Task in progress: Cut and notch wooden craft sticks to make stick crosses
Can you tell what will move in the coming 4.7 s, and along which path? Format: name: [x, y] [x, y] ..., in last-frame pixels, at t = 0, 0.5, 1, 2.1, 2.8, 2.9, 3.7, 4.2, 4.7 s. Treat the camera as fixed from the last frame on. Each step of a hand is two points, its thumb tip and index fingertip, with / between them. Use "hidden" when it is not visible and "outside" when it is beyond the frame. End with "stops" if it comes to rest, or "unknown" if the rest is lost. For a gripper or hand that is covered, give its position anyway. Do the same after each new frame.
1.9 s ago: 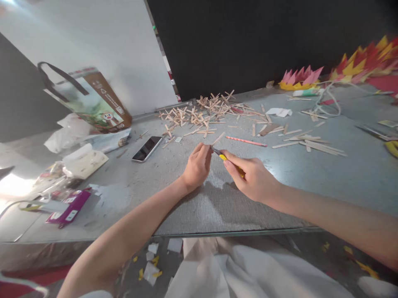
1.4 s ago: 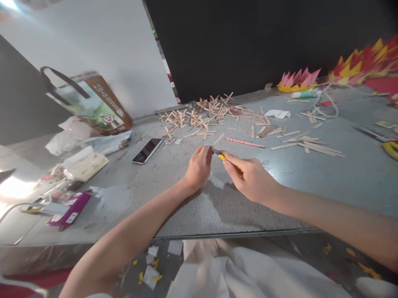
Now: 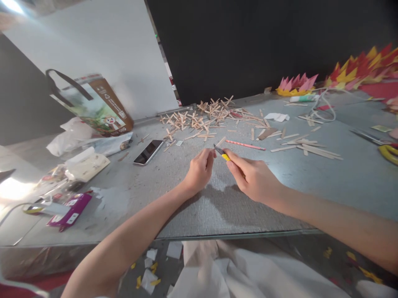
right hand: [231, 164]/[222, 151] [227, 164]/[218, 158] [226, 166]/[217, 157] [227, 166]/[217, 157] [227, 160]/[227, 160] [229, 162]/[227, 159] [232, 162]/[222, 151] stops

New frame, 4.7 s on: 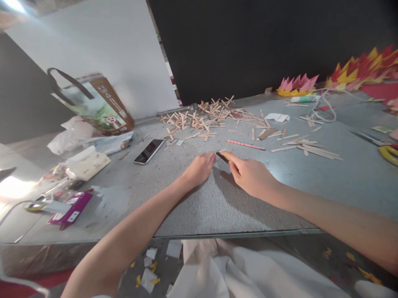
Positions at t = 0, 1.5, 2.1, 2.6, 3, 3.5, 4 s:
wooden craft stick: [218, 152] [215, 151] [212, 142] [213, 142] [215, 143] stops
left hand: [214, 158]/[215, 164] [210, 154]/[212, 161] [207, 152]/[208, 159] [207, 151]/[209, 158] [210, 152]/[210, 160] stops

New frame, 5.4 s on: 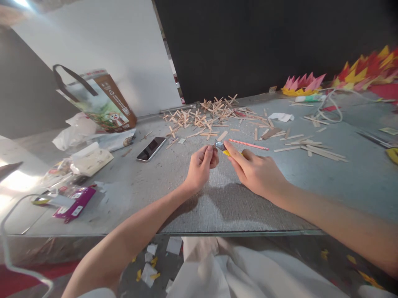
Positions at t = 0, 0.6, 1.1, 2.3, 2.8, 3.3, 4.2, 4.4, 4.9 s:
yellow and black utility knife: [229, 156] [248, 149] [242, 155] [236, 157] stops
wooden craft stick: [220, 139] [226, 152] [226, 152] [222, 145] [226, 146] stops
left hand: [214, 145]/[214, 158] [222, 153]/[218, 167] [226, 150]/[225, 156] [222, 149]/[222, 160] [221, 151]/[223, 161] [222, 150]/[222, 157] [223, 154]/[221, 166] stops
right hand: [231, 161]/[225, 145] [234, 149]/[235, 151] [229, 154]/[235, 161] [237, 158]/[223, 152] [237, 157]/[224, 151] [238, 157]/[224, 150] [239, 157]/[225, 153] stops

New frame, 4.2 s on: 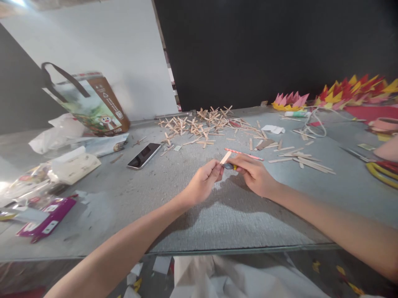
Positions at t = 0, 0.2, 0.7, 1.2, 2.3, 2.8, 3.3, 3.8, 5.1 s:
yellow and black utility knife: [236, 167] [235, 168] [235, 169] [235, 168] [234, 164] [238, 158] [244, 165] [242, 170] [248, 163]
wooden craft stick: [225, 159] [224, 160] [224, 159] [225, 159] [221, 155] [220, 156] [224, 161] [225, 169] [227, 164]
left hand: [222, 164]/[219, 176] [222, 165]/[220, 177] [222, 166]/[220, 177] [222, 166]/[221, 178] [221, 160]/[220, 172] [217, 163]/[219, 172] [223, 168]/[225, 169] [228, 176]/[226, 175] [224, 165]/[222, 174]
right hand: [237, 167]/[223, 163] [237, 168]/[222, 164] [238, 168]/[222, 164] [238, 168]/[222, 163] [236, 166]/[222, 159] [238, 159]/[229, 157] [228, 164]/[229, 167] [227, 169]/[229, 176] [232, 162]/[242, 171]

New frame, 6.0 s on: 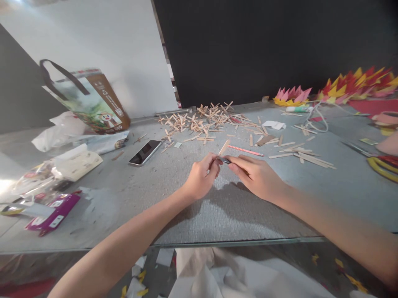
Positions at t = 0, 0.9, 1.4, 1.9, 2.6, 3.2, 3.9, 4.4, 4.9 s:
wooden craft stick: [223, 149] [225, 148] [227, 151] [227, 153] [226, 153] [227, 156] [226, 157] [226, 152] [225, 153]
left hand: [217, 162]/[220, 167] [218, 157]/[221, 164] [221, 161]/[222, 169] [221, 165]/[219, 174] [220, 163]/[221, 169] [221, 168]/[220, 177] [220, 170]/[218, 178] [221, 160]/[221, 167] [221, 160]/[221, 168]
right hand: [232, 167]/[222, 159] [232, 167]/[223, 155] [230, 172]/[231, 173] [233, 174]/[232, 175] [233, 173]/[232, 175] [231, 174]/[231, 178] [232, 177]/[231, 180] [228, 165]/[231, 177] [229, 168]/[232, 178]

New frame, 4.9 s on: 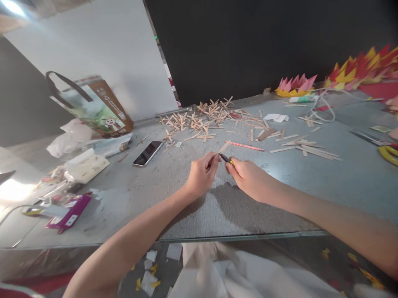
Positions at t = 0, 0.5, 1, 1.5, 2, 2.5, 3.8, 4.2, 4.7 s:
yellow and black utility knife: [230, 161] [229, 165] [230, 167] [231, 168] [232, 164] [232, 164] [241, 177] [231, 156] [242, 156]
wooden craft stick: [223, 150] [224, 154] [224, 158] [226, 163] [223, 158] [224, 153] [221, 148] [222, 149] [223, 156]
left hand: [219, 157]/[219, 165] [219, 163]/[217, 171] [219, 167]/[218, 173] [221, 170]/[221, 176] [219, 164]/[219, 172] [220, 159]/[223, 164] [218, 157]/[218, 166] [218, 157]/[221, 162] [220, 155]/[217, 162]
right hand: [227, 164]/[231, 174] [228, 168]/[232, 177] [229, 170]/[235, 181] [224, 170]/[234, 179] [228, 164]/[235, 175] [229, 165]/[235, 176] [223, 163]/[229, 172] [229, 157]/[237, 170] [226, 157]/[232, 164]

